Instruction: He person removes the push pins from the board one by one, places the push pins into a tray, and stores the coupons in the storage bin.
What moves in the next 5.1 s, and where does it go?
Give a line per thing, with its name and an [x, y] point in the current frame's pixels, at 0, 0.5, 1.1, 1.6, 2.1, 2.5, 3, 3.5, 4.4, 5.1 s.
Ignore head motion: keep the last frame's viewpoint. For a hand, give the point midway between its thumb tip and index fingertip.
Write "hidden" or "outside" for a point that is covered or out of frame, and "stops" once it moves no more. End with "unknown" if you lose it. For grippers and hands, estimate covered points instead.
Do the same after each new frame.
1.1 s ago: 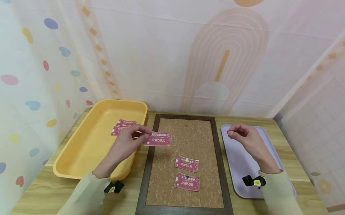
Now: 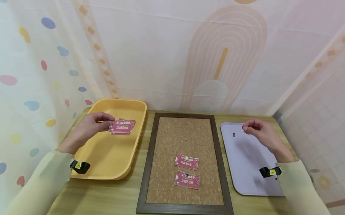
pink coupon: [122, 126] [116, 127] [116, 130] [116, 135] [116, 138] stops
pink push pin: [243, 128] [242, 124] [238, 129] [240, 134] [239, 137] stops
left hand: [107, 121] [102, 121] [102, 123] [103, 129] [103, 134] [100, 133] [105, 121] [124, 124] [156, 144] [167, 150]
right hand: [235, 128] [232, 124] [229, 129] [230, 134] [230, 136] [230, 137] [231, 133] [223, 134] [204, 141] [188, 151]

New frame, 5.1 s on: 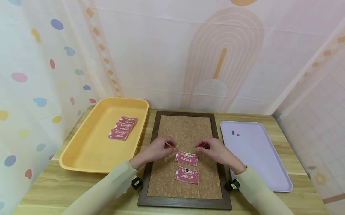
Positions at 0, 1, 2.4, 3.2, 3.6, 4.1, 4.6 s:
yellow push pin: [187, 154] hidden hidden hidden hidden hidden [192, 145]
right hand: [188, 148] [180, 153] [179, 153] [179, 154] [180, 154] [181, 152] [186, 144]

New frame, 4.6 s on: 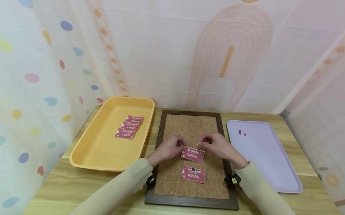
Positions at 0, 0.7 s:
pink coupon: [192, 154] [187, 145]
yellow push pin: [198, 144] [207, 138]
left hand: [178, 147] [171, 138]
right hand: [192, 144] [201, 139]

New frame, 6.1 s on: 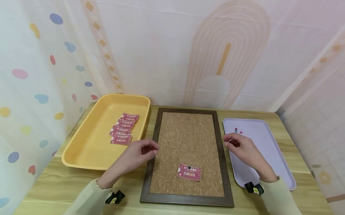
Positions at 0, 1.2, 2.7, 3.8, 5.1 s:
left hand: [151, 151] [171, 161] [173, 165] [173, 164] [173, 161]
right hand: [215, 141] [187, 163] [182, 167] [182, 167] [184, 165]

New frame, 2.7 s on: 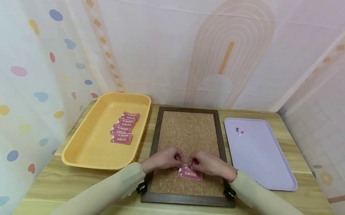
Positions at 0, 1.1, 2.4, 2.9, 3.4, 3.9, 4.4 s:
pink coupon: [190, 173] [190, 172] [190, 169] [186, 163] [177, 159] [165, 153] [145, 144]
black push pin: [190, 167] [190, 168] [191, 164] [194, 161] [196, 162] [202, 156] [213, 151]
left hand: [174, 164] [174, 164] [174, 161] [171, 154] [160, 151] [148, 146] [127, 139]
right hand: [183, 166] [183, 167] [185, 164] [189, 161] [191, 162] [196, 156] [206, 152]

